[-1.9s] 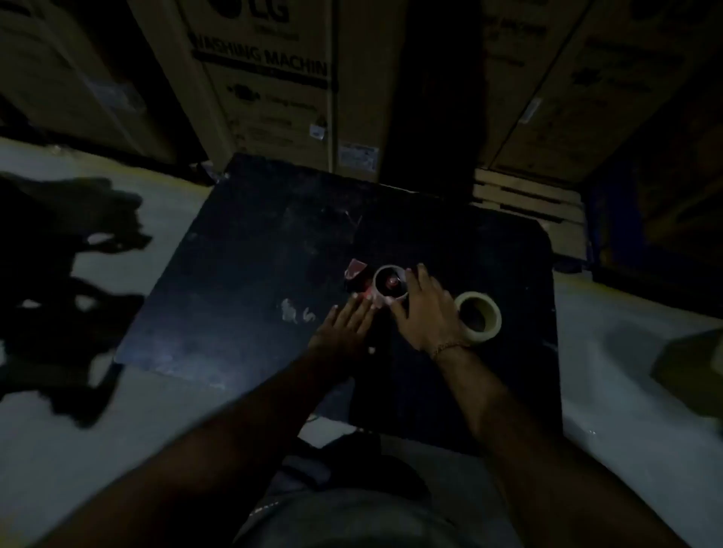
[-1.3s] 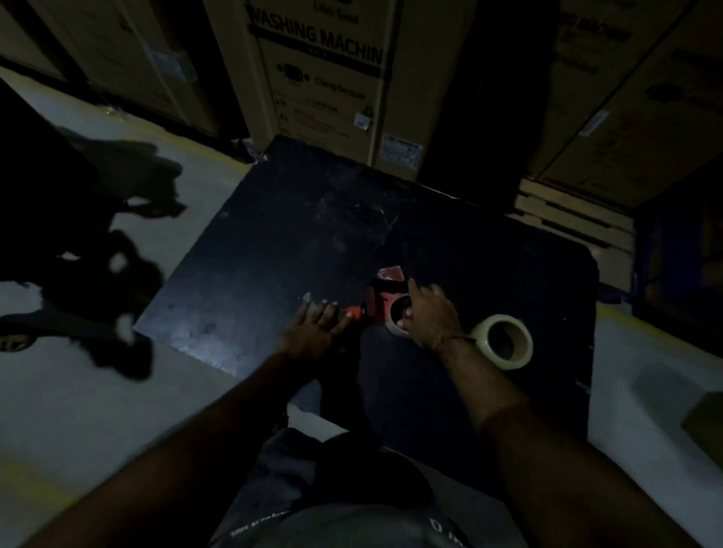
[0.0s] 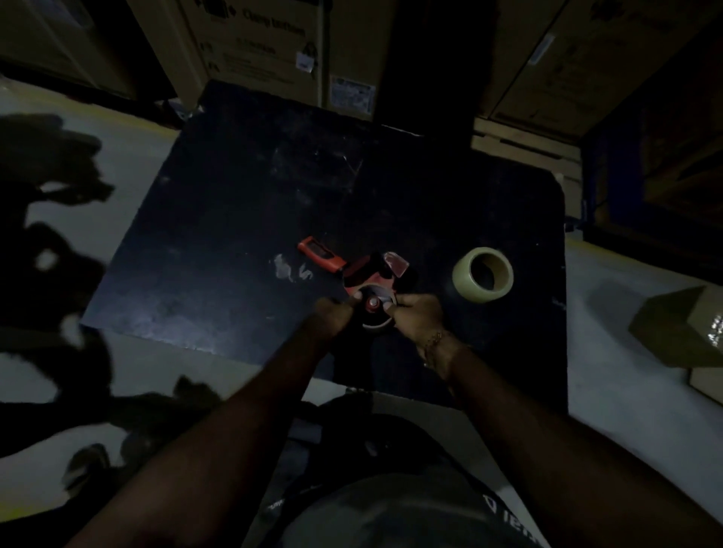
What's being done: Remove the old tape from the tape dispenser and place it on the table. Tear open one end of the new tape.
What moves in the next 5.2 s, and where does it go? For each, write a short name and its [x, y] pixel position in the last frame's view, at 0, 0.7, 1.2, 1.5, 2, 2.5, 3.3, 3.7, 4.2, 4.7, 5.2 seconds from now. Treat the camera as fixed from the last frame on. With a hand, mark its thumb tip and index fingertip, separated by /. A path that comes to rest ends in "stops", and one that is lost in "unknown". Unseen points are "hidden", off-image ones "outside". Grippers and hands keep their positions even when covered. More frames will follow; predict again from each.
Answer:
empty cardboard tape core: [375, 307] [380, 307] [381, 306] [381, 309] [383, 311] [381, 311] [381, 313] [366, 299] [277, 250] [251, 242] [247, 243]
left hand: [361, 296]/[355, 310] [368, 303]/[363, 314] [370, 305]/[355, 312] [363, 302]/[348, 311] [366, 302]/[351, 309] [368, 298]/[352, 309] [369, 298]/[358, 304] [362, 279]/[352, 290] [251, 242]/[254, 259] [224, 259]/[229, 245] [282, 255]/[282, 227]
right hand: [382, 306]/[383, 303] [388, 304]/[391, 303] [387, 305]/[390, 306] [387, 307]/[391, 308] [391, 308]/[399, 305] [390, 309]/[399, 307] [390, 307]/[395, 304] [377, 283]/[378, 292] [284, 229]/[287, 233] [253, 240]/[262, 236] [337, 211]/[328, 208]

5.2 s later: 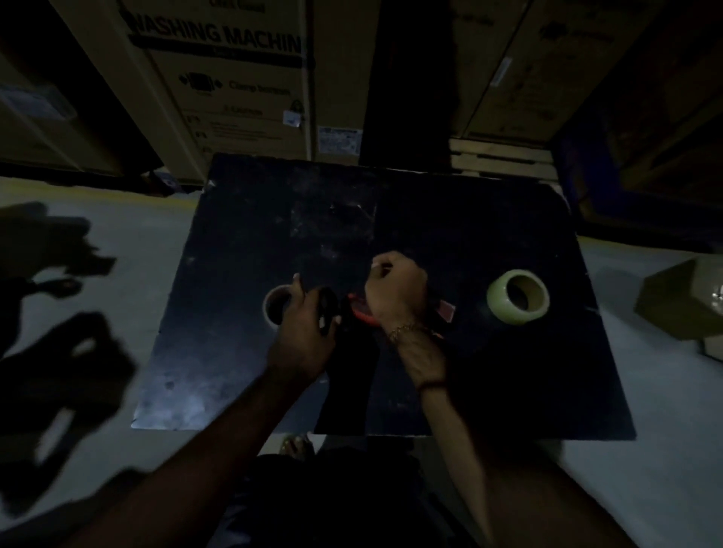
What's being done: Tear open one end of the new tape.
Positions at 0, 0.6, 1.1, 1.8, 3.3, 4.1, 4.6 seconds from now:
full roll of clear yellowish tape: [519, 296] [520, 301] [515, 305] [497, 289] [537, 290] [522, 311] [522, 315]
left hand: [335, 319]/[328, 291] [425, 329]/[420, 310] [477, 305]/[457, 298] [493, 298]/[493, 285] [551, 258]/[547, 265] [532, 276]/[523, 265] [539, 253]/[518, 255]
right hand: [381, 267]/[372, 264] [529, 325]/[522, 315] [532, 322]/[530, 308] [618, 296]/[639, 256] [564, 285]/[574, 246] [533, 286]/[533, 262] [526, 271]/[522, 260]

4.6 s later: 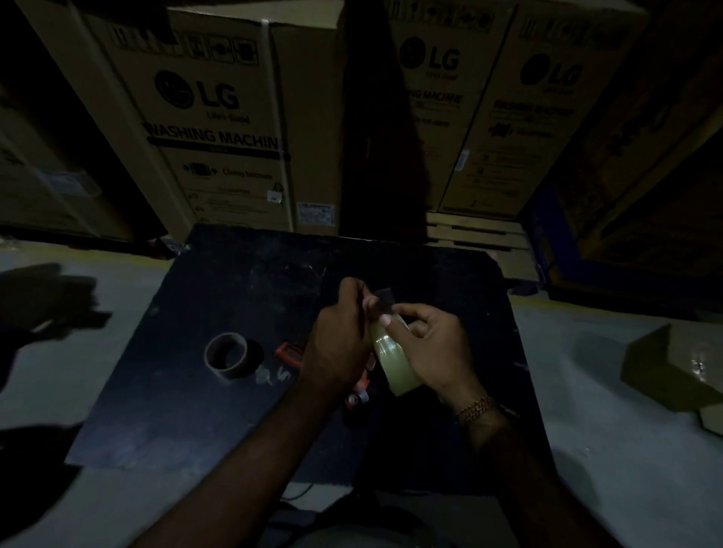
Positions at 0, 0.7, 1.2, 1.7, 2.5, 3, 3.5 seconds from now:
full roll of clear yellowish tape: [399, 356] [394, 358] [396, 360] [402, 363] [410, 357] [354, 366] [339, 376]
left hand: [378, 298]/[368, 301] [379, 298]/[370, 298] [371, 293]/[365, 296] [371, 295]/[367, 298] [377, 290]/[373, 299] [324, 298]/[325, 304] [275, 330]/[280, 343]
right hand: [385, 315]/[391, 307] [386, 322]/[386, 311] [391, 319]/[386, 311] [393, 319]/[391, 328] [402, 326]/[406, 310] [331, 361]/[365, 320] [326, 368]/[366, 340]

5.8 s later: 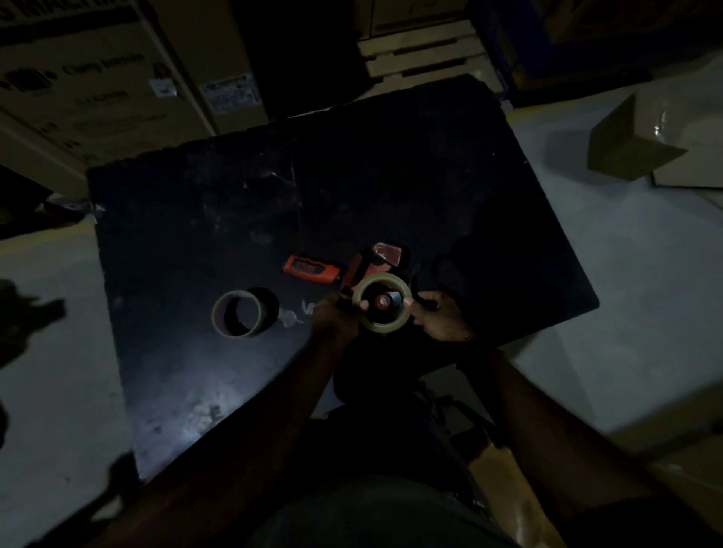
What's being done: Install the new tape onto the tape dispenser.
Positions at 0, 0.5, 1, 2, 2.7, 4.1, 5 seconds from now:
red and black tape dispenser: [356, 277] [356, 276] [365, 272] [406, 257] [436, 260] [436, 262] [409, 267]
full roll of clear yellowish tape: [383, 302] [382, 302] [397, 289] [455, 295] [489, 306] [501, 290] [466, 292]
left hand: [362, 309]/[354, 315] [345, 282]/[321, 282] [331, 279]/[312, 284] [377, 262]/[368, 260] [411, 230]/[409, 235] [431, 305]/[418, 230] [403, 313]/[377, 242]
right hand: [397, 294]/[411, 306] [405, 301]/[411, 313] [425, 277]/[423, 291] [443, 225]/[439, 218] [468, 223]/[461, 220] [521, 170]/[513, 219] [464, 238]/[479, 220]

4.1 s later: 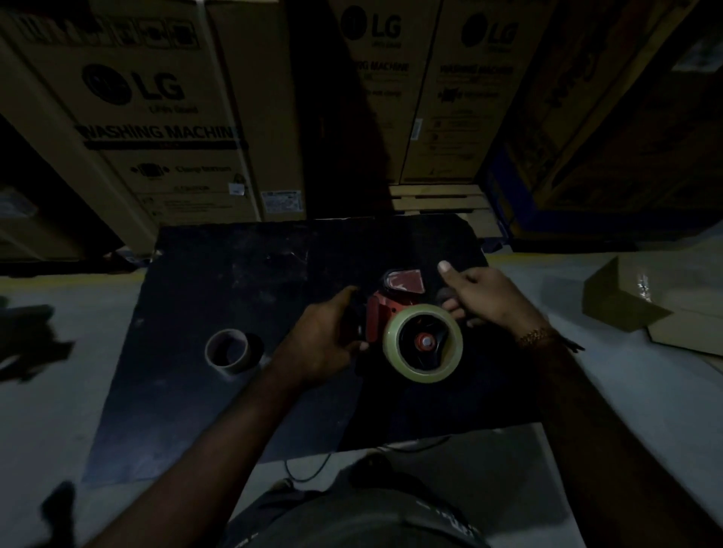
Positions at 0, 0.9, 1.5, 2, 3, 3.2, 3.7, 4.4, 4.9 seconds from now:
red and black tape dispenser: [381, 316] [363, 321] [359, 321] [361, 326] [351, 335] [356, 342] [364, 366] [343, 339] [323, 340]
full roll of clear yellowish tape: [423, 342] [401, 346] [395, 344] [395, 355] [382, 361] [383, 369] [390, 396] [369, 362] [358, 362]
left hand: [368, 345]/[368, 287] [350, 353]/[342, 295] [349, 352]/[337, 295] [353, 351]/[348, 311] [339, 353]/[342, 304] [334, 356]/[341, 300] [344, 374]/[353, 324] [322, 358]/[334, 304] [311, 360]/[317, 306]
right hand: [441, 260]/[443, 298] [405, 304]/[421, 297] [423, 306]/[414, 308] [397, 318]/[388, 317] [358, 288]/[371, 296] [365, 267]/[375, 279] [414, 224]/[419, 245] [446, 275]/[437, 278] [429, 331]/[421, 331]

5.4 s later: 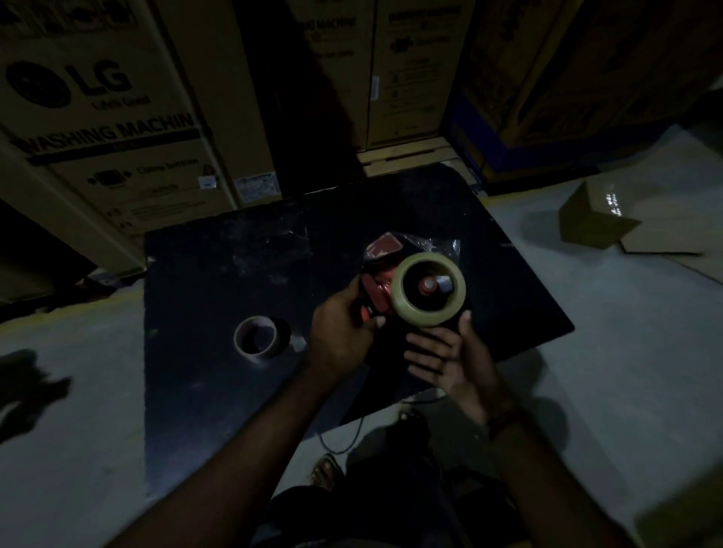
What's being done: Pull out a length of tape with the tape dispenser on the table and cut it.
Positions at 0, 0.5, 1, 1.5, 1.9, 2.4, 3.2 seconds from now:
red and black tape dispenser: [380, 289] [418, 310] [444, 346] [477, 375] [497, 392] [504, 417] [491, 421]
full roll of clear yellowish tape: [428, 289] [465, 273] [472, 307] [500, 332] [504, 347] [502, 372] [493, 385]
left hand: [382, 319]/[376, 275] [428, 334]/[412, 307] [460, 365]/[446, 338] [453, 307]/[462, 322] [459, 330]/[463, 346] [433, 325]/[445, 346] [440, 387]/[452, 350]
right hand: [466, 312]/[422, 332] [466, 306]/[423, 310] [455, 355]/[442, 355] [494, 374]/[473, 383] [510, 387]/[496, 392] [512, 414]/[501, 411] [497, 419]/[488, 421]

